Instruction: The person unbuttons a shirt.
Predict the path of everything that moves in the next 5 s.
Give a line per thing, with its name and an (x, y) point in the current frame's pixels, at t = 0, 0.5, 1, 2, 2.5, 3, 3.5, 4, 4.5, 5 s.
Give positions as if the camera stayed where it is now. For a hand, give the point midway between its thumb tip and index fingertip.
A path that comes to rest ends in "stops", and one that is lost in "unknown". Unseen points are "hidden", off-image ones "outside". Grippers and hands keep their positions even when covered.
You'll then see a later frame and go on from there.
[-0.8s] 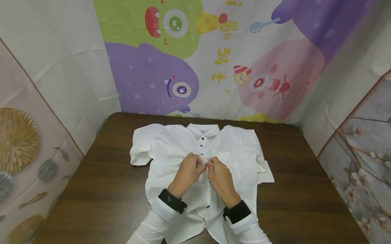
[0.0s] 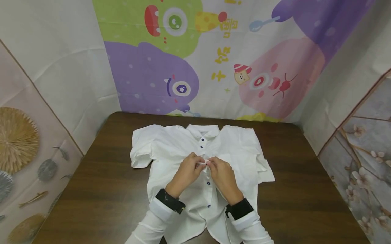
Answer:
left hand: (202, 162) (203, 162) (201, 163) (197, 183) (197, 186) (197, 184) (197, 183) (196, 171) (201, 154) (203, 156)
right hand: (205, 159) (207, 159) (213, 161) (221, 180) (201, 168) (202, 169) (203, 168) (206, 156) (206, 150) (204, 154)

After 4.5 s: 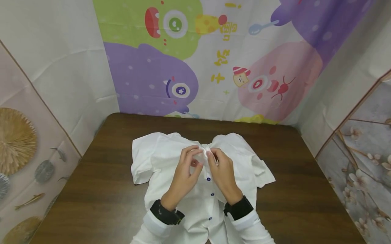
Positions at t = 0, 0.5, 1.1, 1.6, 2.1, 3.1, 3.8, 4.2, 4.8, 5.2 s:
left hand: (201, 155) (203, 158) (202, 163) (199, 164) (199, 165) (201, 167) (196, 170) (193, 180) (196, 193) (196, 196)
right hand: (206, 151) (204, 156) (204, 161) (203, 164) (204, 164) (207, 163) (213, 165) (219, 178) (205, 175) (201, 176)

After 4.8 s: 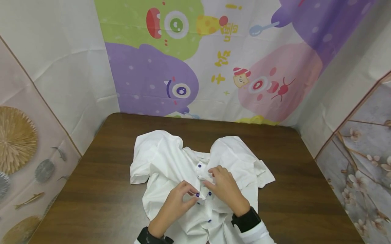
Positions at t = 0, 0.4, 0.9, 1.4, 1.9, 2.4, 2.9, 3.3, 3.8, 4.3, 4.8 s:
left hand: (196, 193) (196, 196) (198, 189) (201, 164) (203, 160) (202, 163) stops
right hand: (205, 175) (201, 176) (204, 171) (206, 161) (207, 161) (206, 163) (205, 162) (204, 162) (205, 162) stops

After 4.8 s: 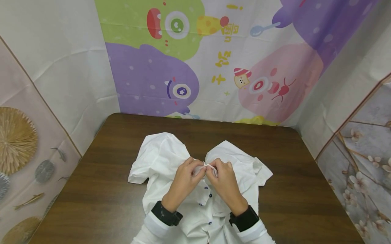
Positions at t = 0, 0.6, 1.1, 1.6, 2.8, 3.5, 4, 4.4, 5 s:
left hand: (203, 166) (204, 166) (203, 167) (196, 170) (198, 176) (197, 173) (200, 166) stops
right hand: (207, 165) (207, 164) (211, 164) (219, 169) (208, 177) (201, 172) (204, 167) (205, 164) (205, 161)

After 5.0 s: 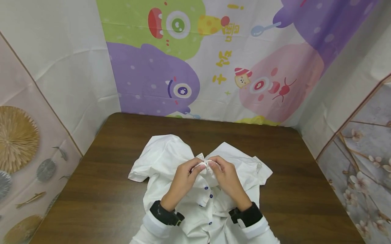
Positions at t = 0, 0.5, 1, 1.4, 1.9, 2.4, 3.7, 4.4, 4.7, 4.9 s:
left hand: (203, 164) (201, 165) (200, 167) (199, 168) (202, 166) (191, 169) (185, 171) (194, 159) (192, 167) (188, 173)
right hand: (206, 161) (204, 161) (204, 164) (204, 165) (206, 163) (214, 172) (214, 180) (206, 176) (205, 183) (205, 185)

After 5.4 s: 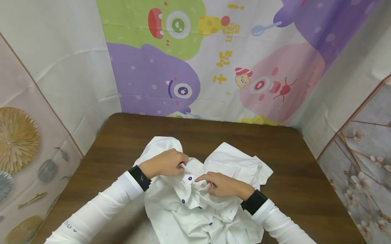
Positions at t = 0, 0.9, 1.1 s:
left hand: (180, 164) (177, 147) (174, 149)
right hand: (203, 184) (210, 176) (215, 165)

